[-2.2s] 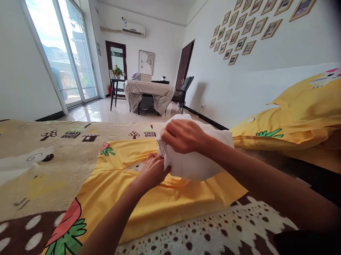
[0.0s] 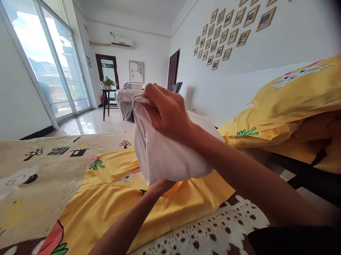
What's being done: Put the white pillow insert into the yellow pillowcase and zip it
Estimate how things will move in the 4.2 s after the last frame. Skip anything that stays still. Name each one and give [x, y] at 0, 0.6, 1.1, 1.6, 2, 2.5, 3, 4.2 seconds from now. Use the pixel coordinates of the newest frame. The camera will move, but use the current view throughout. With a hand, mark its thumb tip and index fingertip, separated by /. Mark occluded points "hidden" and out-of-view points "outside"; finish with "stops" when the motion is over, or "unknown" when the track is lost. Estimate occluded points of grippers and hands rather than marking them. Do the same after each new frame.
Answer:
white pillow insert: [175, 150] [187, 151] [180, 157] [178, 157] [180, 159] [176, 159] [181, 161] [188, 159]
yellow pillowcase: [140, 198] [141, 203] [141, 207] [140, 204] [140, 204] [140, 204] [138, 206] [140, 206]
right hand: [146, 97]/[141, 102] [132, 135]/[132, 137] [144, 137]/[144, 139] [134, 138]/[138, 141] [132, 148]/[137, 151] [129, 151]/[134, 153] [127, 174]/[128, 175] [129, 167]/[129, 168]

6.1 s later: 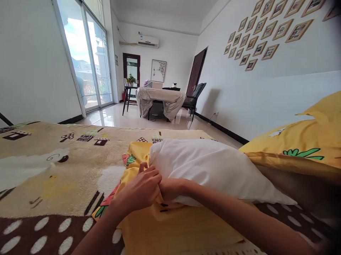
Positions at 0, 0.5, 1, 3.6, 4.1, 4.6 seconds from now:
white pillow insert: hidden hidden [213, 172] [222, 170] stops
yellow pillowcase: [163, 212] [165, 214] [155, 208] [172, 189] [169, 191] [161, 186]
left hand: [154, 185]/[154, 191] [160, 181]/[165, 185] [132, 160]/[130, 166] unknown

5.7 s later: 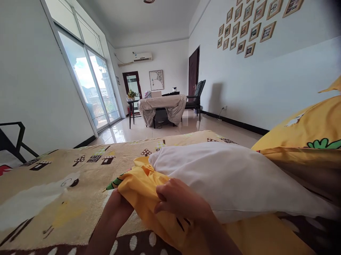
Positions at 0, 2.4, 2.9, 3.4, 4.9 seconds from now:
yellow pillowcase: [157, 209] [156, 212] [156, 214] [157, 214] [147, 211]
right hand: [155, 214]/[163, 204] [149, 179]/[148, 186] [146, 187]/[150, 193] [151, 181]/[153, 183] [147, 191]/[151, 196]

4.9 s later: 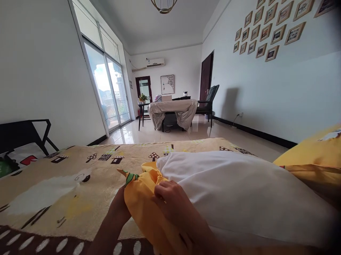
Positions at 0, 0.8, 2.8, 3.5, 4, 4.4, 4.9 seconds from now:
yellow pillowcase: [153, 216] [167, 208] [161, 215] [154, 208] [160, 197] [159, 194] [160, 214]
right hand: [154, 195]/[158, 201] [176, 198]/[185, 201] [150, 187]/[153, 193] [142, 201]/[145, 197] [140, 205]/[142, 207] [146, 215]/[144, 217] [157, 201]/[159, 211]

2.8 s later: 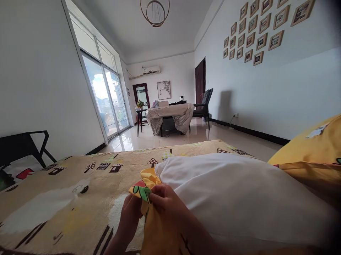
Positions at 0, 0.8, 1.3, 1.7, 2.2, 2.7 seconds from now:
yellow pillowcase: [159, 223] [152, 217] [158, 204] [157, 202] [157, 223] [159, 224]
left hand: [145, 191]/[145, 197] [136, 188]/[139, 189] [137, 189]/[139, 191] [138, 191]/[137, 193] [145, 203]/[143, 204] [148, 205]/[146, 207]
right hand: [147, 195]/[151, 201] [140, 210]/[143, 206] [138, 215]/[141, 216] [145, 225]/[142, 227] [154, 209]/[157, 219] [146, 202]/[150, 206]

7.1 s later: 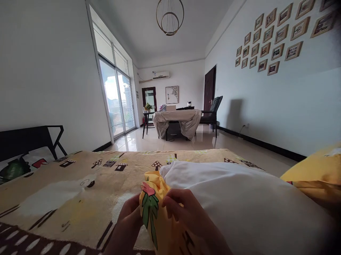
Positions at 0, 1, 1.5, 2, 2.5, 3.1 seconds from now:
yellow pillowcase: [165, 225] [164, 228] [160, 229] [172, 213] [175, 216] [158, 220]
left hand: [153, 201]/[155, 201] [158, 202]/[158, 209] [144, 199]/[152, 205] [150, 193]/[150, 197] [148, 194]/[148, 194] [136, 184]/[141, 178]
right hand: [162, 203]/[163, 217] [157, 192]/[159, 195] [150, 196]/[154, 201] [148, 198]/[141, 196] [147, 203]/[140, 201] [169, 196]/[176, 209]

